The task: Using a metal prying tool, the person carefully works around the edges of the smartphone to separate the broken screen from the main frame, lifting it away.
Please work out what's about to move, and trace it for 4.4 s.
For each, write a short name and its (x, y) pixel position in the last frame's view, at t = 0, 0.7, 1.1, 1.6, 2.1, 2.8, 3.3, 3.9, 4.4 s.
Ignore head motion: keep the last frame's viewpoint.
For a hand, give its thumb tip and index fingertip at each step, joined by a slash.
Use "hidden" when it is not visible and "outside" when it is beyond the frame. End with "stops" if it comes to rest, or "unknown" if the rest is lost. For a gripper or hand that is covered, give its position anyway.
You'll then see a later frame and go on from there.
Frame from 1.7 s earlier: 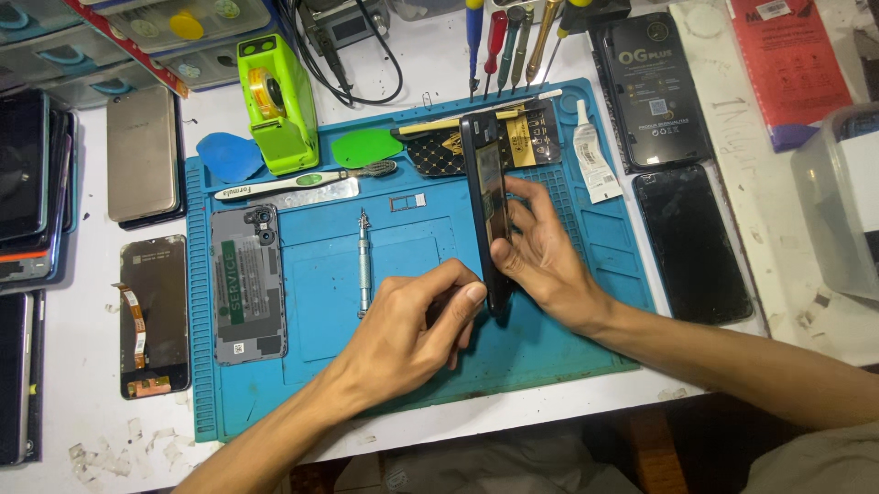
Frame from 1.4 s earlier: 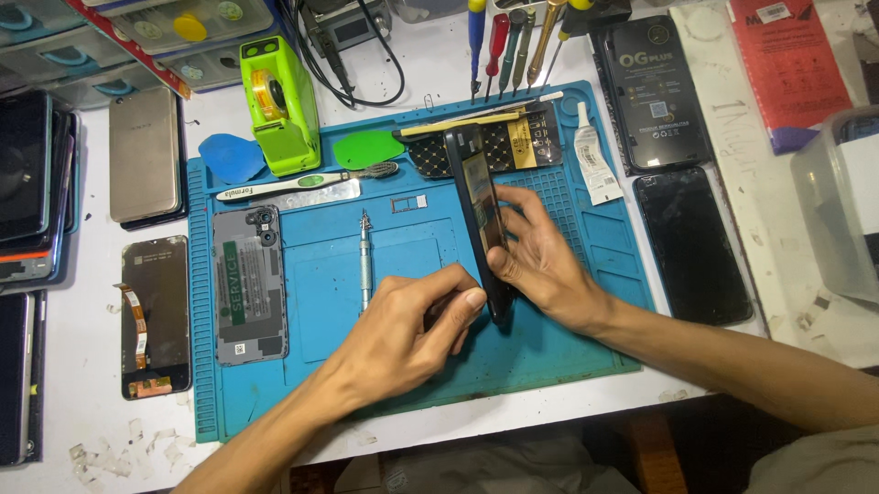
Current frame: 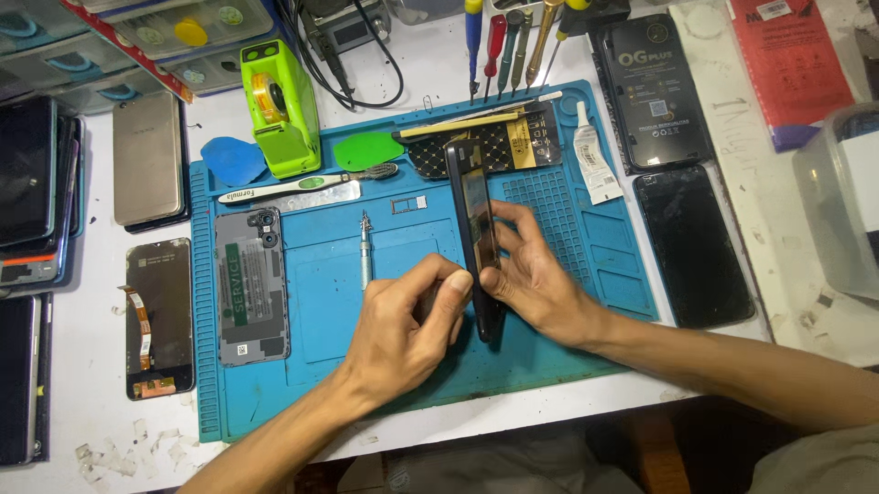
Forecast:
black smartphone with exposed battery: (474, 239) (477, 242) (479, 243) (478, 243) (476, 246) (475, 251) (465, 261) (458, 271) (460, 268)
metal prying blade with black handle: (433, 302) (438, 310) (438, 310) (438, 307) (437, 317) (438, 321) (420, 292) (411, 302) (406, 292)
left hand: (463, 284)/(475, 312) (467, 288)/(466, 315) (468, 290)/(468, 321) (475, 288)/(469, 321) (478, 297)/(464, 330) (481, 307)/(460, 345) (449, 273)/(458, 297) (433, 280)/(439, 306) (425, 252)/(433, 281)
right hand: (482, 276)/(480, 217) (491, 267)/(475, 220) (489, 270)/(484, 228) (488, 257)/(474, 226) (488, 261)/(469, 223) (487, 266)/(467, 223) (480, 277)/(469, 239) (474, 276)/(448, 254) (476, 272)/(448, 262)

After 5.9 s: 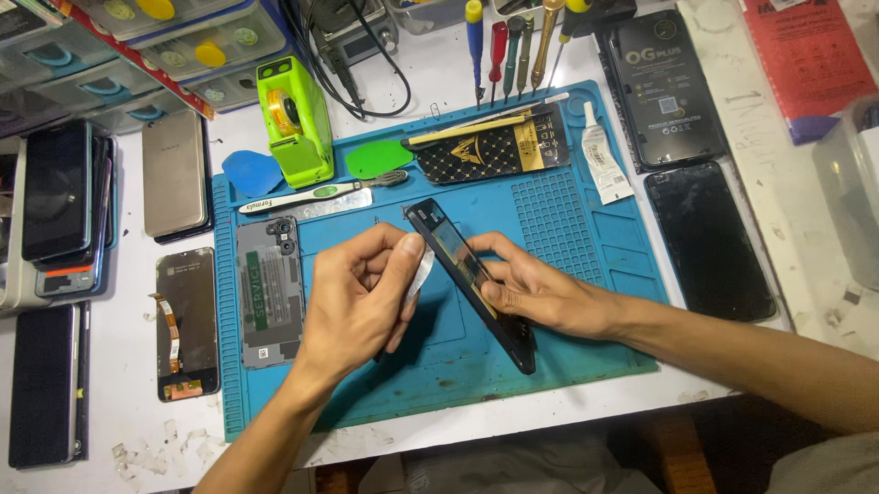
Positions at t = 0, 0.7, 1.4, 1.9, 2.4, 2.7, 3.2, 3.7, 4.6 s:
black smartphone with exposed battery: (470, 283) (471, 271) (479, 260) (492, 233) (486, 240) (488, 235) (479, 244) (484, 242) (468, 270)
metal prying blade with black handle: (407, 295) (433, 309) (452, 315) (459, 328) (456, 340) (456, 344) (457, 359) (462, 343) (447, 354)
left hand: (413, 249)/(432, 278) (450, 271)/(458, 302) (476, 284)/(477, 314) (492, 304)/(484, 336) (483, 292)/(479, 328) (492, 312)/(478, 352) (491, 316)/(480, 355) (488, 295)/(481, 332) (483, 311)/(466, 351)
right hand: (488, 287)/(462, 267) (485, 273)/(454, 266) (492, 272)/(476, 238) (504, 249)/(491, 217) (497, 263)/(483, 216) (500, 253)/(485, 214) (493, 264)/(469, 225) (496, 261)/(480, 224) (486, 284)/(453, 250)

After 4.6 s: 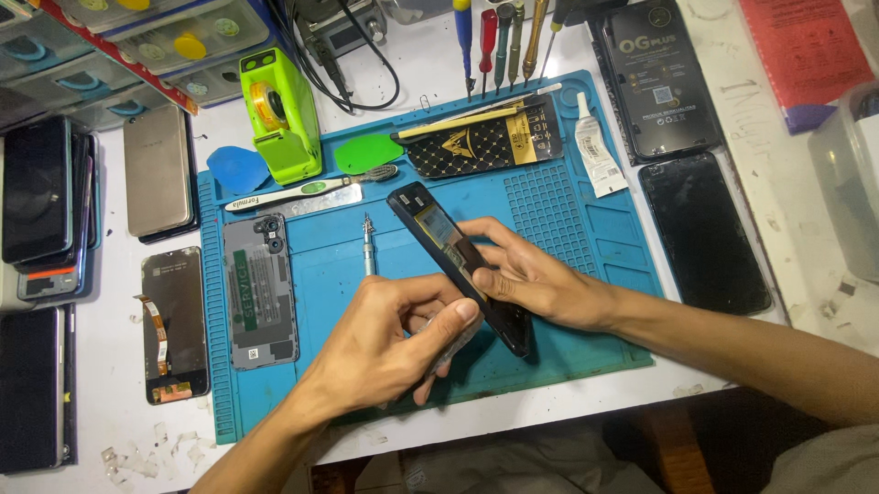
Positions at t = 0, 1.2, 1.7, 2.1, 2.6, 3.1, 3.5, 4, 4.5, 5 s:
black smartphone with exposed battery: (460, 268) (461, 284) (472, 265) (517, 260) (525, 258) (521, 281) (522, 299) (526, 298) (516, 306) (515, 313)
metal prying blade with black handle: (439, 354) (403, 303) (401, 304) (414, 308) (421, 307) (422, 315) (410, 325) (261, 260) (306, 271) (306, 271)
clear plastic card with green label: (254, 288) (254, 288) (254, 288) (254, 288) (254, 288) (254, 288) (254, 288) (254, 288) (254, 288) (231, 288)
left hand: (476, 310)/(459, 351) (399, 243)/(422, 264) (407, 247)/(426, 273) (445, 270)/(439, 300) (451, 280)/(439, 303) (452, 283)/(443, 307) (445, 280)/(438, 315) (304, 226)/(304, 236) (222, 266)/(213, 272) (251, 276)/(201, 278)
right hand: (479, 282)/(445, 247) (474, 293)/(441, 269) (495, 281)/(449, 217) (472, 302)/(460, 185) (467, 300)/(471, 202) (483, 297)/(436, 225) (479, 295)/(429, 268) (478, 282)/(445, 280) (475, 287)/(437, 275) (477, 303)/(433, 276)

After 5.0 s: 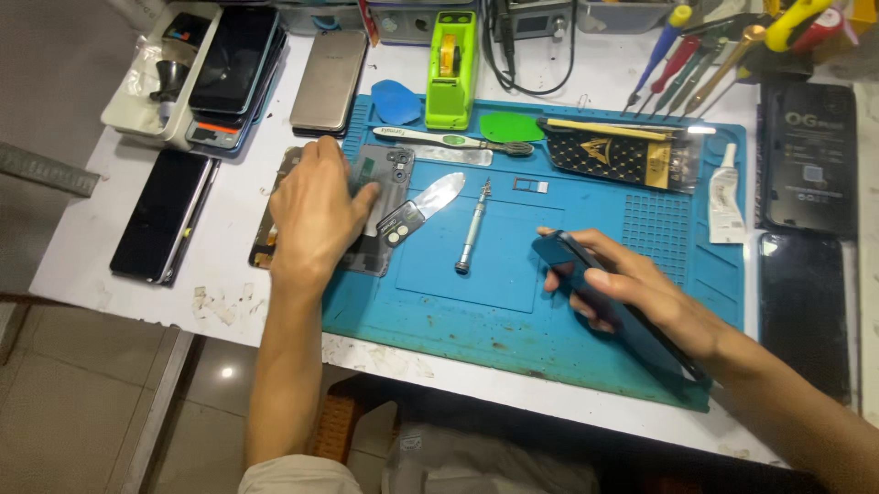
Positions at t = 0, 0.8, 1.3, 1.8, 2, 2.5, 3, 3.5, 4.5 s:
black smartphone with exposed battery: (615, 305) (635, 295) (647, 293) (645, 290) (648, 288) (630, 310) (626, 316) (618, 317) (646, 318)
clear plastic card with green label: (360, 196) (561, 314) (586, 317) (587, 316) (592, 325) (579, 320) (571, 320) (557, 308) (495, 242)
left hand: (377, 193)/(342, 178) (606, 295)/(606, 299) (632, 301)/(625, 309) (628, 298)/(620, 307) (635, 301)/(628, 321) (605, 293)/(604, 304) (591, 284)/(597, 300) (574, 261)/(582, 286) (540, 233)/(534, 242)
right hand: (591, 280)/(543, 249) (636, 258)/(594, 205) (652, 247)/(620, 195) (656, 243)/(628, 192) (663, 248)/(641, 191) (634, 281)/(608, 217) (625, 288)/(601, 226) (612, 290)/(586, 228) (615, 319)/(560, 237)

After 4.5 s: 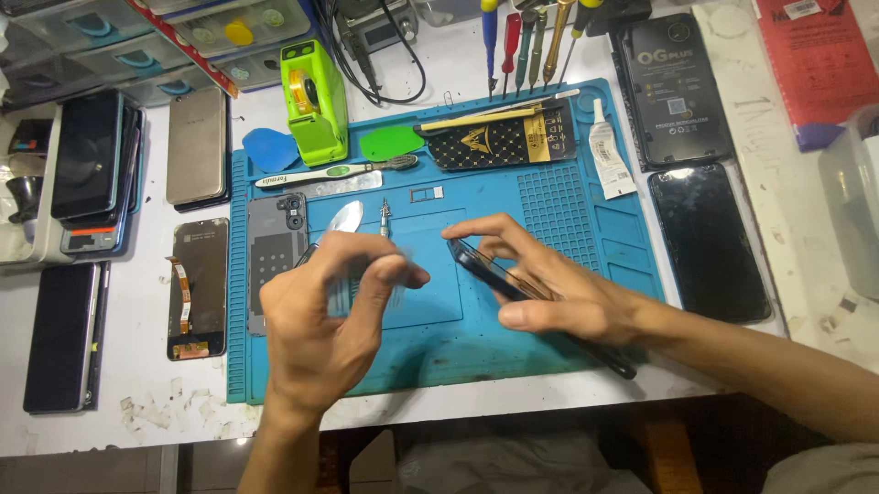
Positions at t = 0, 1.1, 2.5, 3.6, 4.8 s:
clear plastic card with green label: (360, 285) (415, 275) (430, 269) stops
left hand: (399, 263)/(403, 270) (437, 246)/(438, 248) (428, 265)/(429, 250) (416, 268)/(430, 266) (414, 273)/(427, 279)
right hand: (504, 321)/(447, 245) (496, 278)/(470, 278) (492, 266)/(450, 249) (502, 316)/(462, 316) (500, 325)/(465, 320)

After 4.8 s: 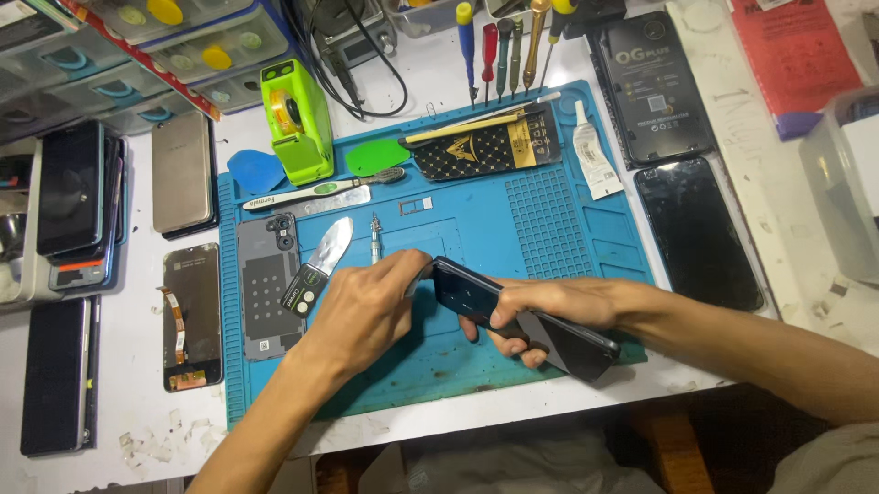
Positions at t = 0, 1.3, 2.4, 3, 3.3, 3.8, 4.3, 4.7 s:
black smartphone with exposed battery: (523, 317) (527, 315) (524, 309) (521, 299) (509, 273) (511, 265) (508, 263) (513, 270)
clear plastic card with green label: (416, 285) (429, 290) (417, 273) (416, 294) (412, 282) (410, 266) (404, 259) (406, 293)
left hand: (403, 286)/(417, 291) (417, 285)/(419, 267) (402, 272)/(421, 276) (417, 290)/(435, 271) (413, 269)/(420, 257) (414, 254)/(424, 236) (408, 253)/(425, 236) (411, 281)/(419, 259)
right hand: (493, 333)/(458, 328) (499, 332)/(456, 325) (502, 308)/(459, 338) (485, 315)/(434, 269) (470, 324)/(442, 223) (460, 321)/(464, 227) (456, 316)/(474, 242) (470, 340)/(468, 253)

